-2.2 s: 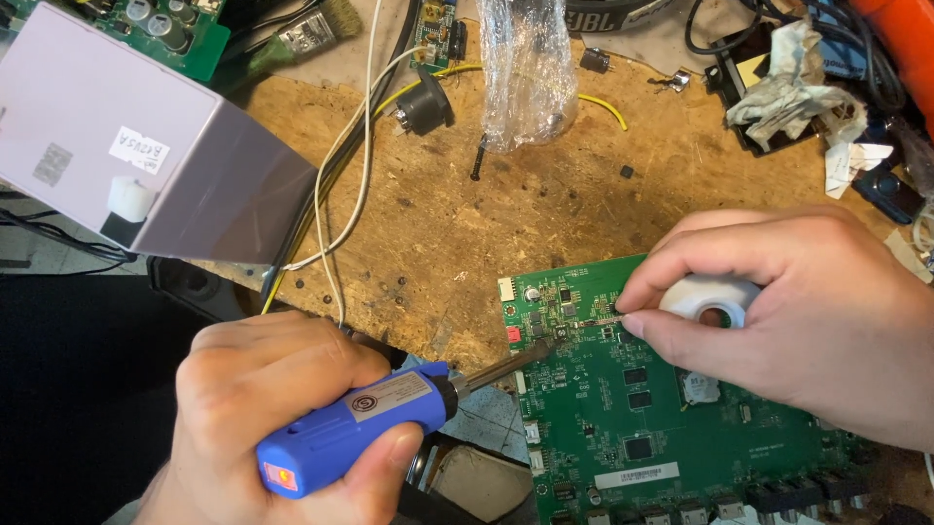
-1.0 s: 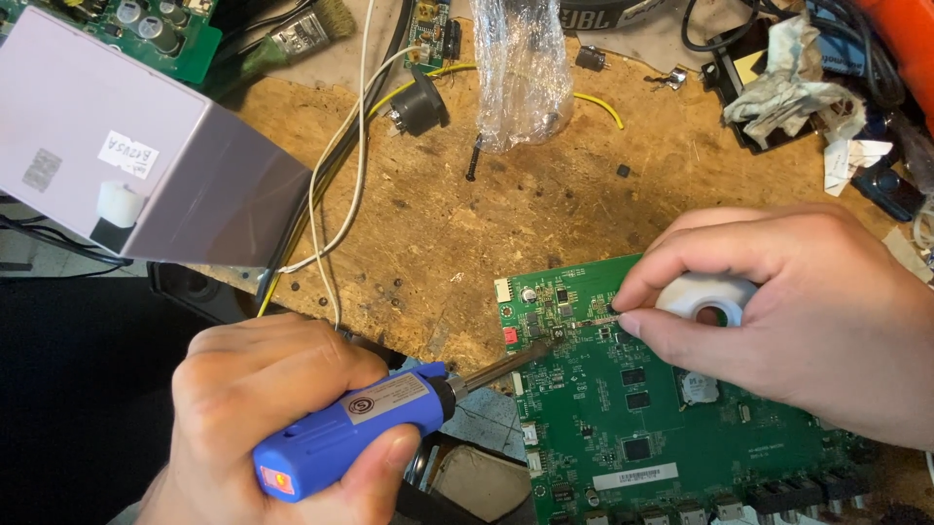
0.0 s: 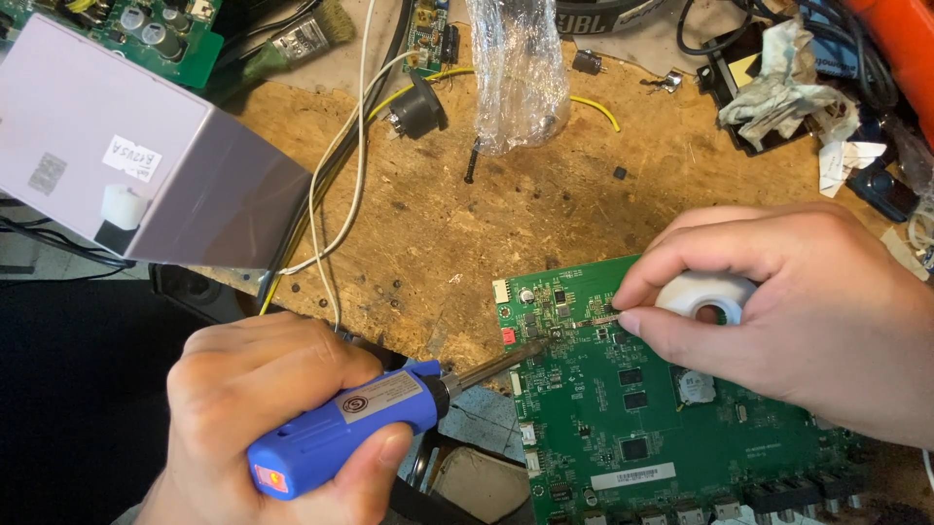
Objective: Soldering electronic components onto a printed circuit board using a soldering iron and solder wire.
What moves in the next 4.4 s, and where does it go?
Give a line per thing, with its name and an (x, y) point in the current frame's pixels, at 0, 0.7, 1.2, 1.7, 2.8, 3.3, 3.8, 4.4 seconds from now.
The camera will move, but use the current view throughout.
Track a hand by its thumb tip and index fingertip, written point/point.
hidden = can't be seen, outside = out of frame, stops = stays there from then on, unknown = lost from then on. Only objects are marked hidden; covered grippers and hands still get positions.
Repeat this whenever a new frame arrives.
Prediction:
white spool of copper desoldering braid: (706, 302) (704, 301) (713, 278) (702, 265) (688, 248) stops
right hand: (628, 325)/(617, 324) (625, 325)/(616, 324) (637, 303)/(625, 276) (637, 293)/(624, 233) (644, 271)/(633, 204) stops

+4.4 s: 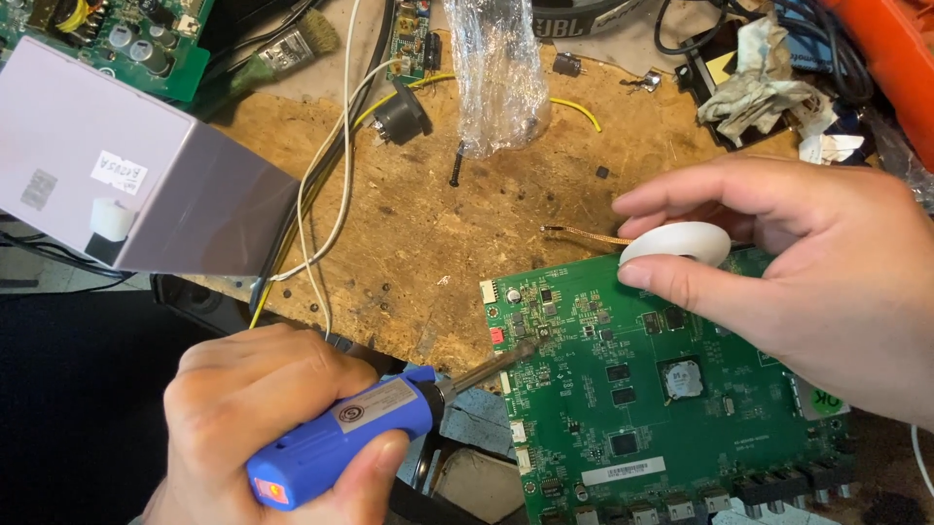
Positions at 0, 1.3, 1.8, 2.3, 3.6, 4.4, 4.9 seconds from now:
blue soldering iron: (390, 411) (389, 412) (386, 416) (385, 419) (343, 394) (365, 407) (371, 420)
white spool of copper desoldering braid: (676, 246) (676, 250) (676, 251) (674, 248) (686, 319) (673, 309) (661, 319)
left hand: (410, 441)/(382, 405) (406, 442)/(380, 403) (407, 445)/(379, 406) (405, 448)/(378, 408) (330, 430)/(339, 382) (359, 440)/(348, 393) (377, 454)/(355, 409)
right hand: (631, 271)/(620, 208) (633, 275)/(619, 209) (633, 274)/(621, 209) (632, 274)/(619, 213) (634, 340)/(601, 300) (618, 312)/(609, 311) (610, 325)/(595, 318)

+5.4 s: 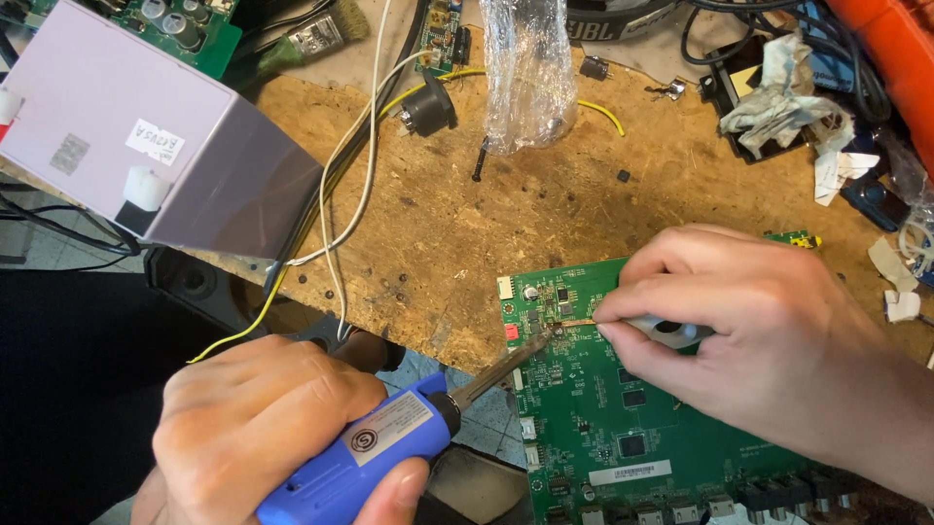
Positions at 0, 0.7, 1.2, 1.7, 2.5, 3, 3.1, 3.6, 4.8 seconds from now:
blue soldering iron: (409, 429) (418, 426) (459, 467) (501, 478) (498, 477) (497, 475) stops
left hand: (429, 468)/(391, 413) (441, 467)/(397, 408) (396, 362)/(389, 442) (435, 458)/(428, 499) (429, 460)/(430, 499) (434, 459)/(431, 492) (435, 459)/(431, 490) (440, 459)/(435, 485) (431, 460)/(430, 477)

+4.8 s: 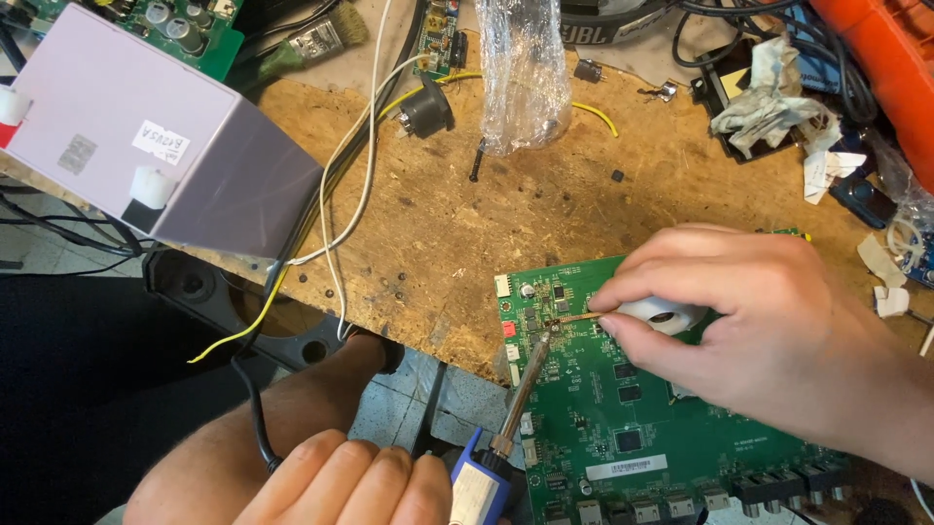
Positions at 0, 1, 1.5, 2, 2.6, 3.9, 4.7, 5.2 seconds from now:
left hand: (424, 456)/(423, 474) (372, 343)/(390, 470) (421, 432)/(407, 459) (444, 444)/(417, 462) (366, 320)/(409, 453) (506, 505)/(417, 491) (508, 510)/(420, 477) (508, 516)/(416, 479)
right hand: (614, 322)/(589, 316) (614, 331)/(600, 318) (616, 333)/(600, 323) (619, 329)/(601, 316) (617, 327)/(600, 309) (624, 331)/(613, 311) (655, 357)/(616, 315) (633, 335)/(608, 311)

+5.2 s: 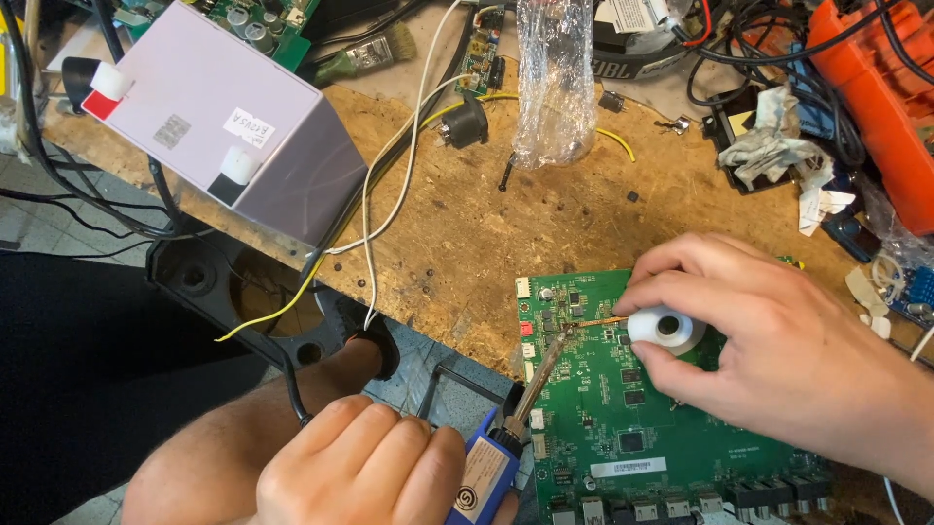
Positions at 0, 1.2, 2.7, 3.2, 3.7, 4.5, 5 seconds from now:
white spool of copper desoldering braid: (665, 325) (672, 326) (698, 324) (679, 280) stops
left hand: (528, 491)/(439, 458) (504, 474)/(435, 461) (524, 488)/(446, 442) (522, 483)/(443, 440) (520, 487)/(436, 447) (511, 478)/(446, 446) (496, 456)/(450, 446)
right hand: (641, 343)/(618, 320) (649, 326)/(623, 322) (675, 314)/(655, 300) (674, 264)/(664, 235) (677, 253)/(671, 222) (673, 257)/(665, 223) (672, 258)/(665, 222)

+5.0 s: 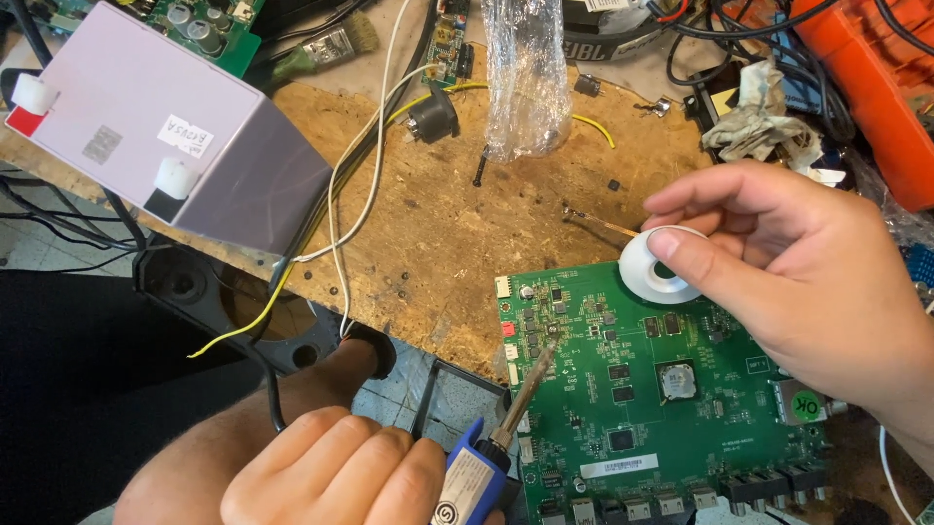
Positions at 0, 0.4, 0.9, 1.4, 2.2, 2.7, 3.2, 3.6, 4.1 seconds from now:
left hand: (478, 470)/(432, 458) (463, 465)/(424, 458) (459, 458)/(428, 455) (506, 501)/(430, 454) (487, 478)/(434, 449) (501, 497)/(428, 448) stops

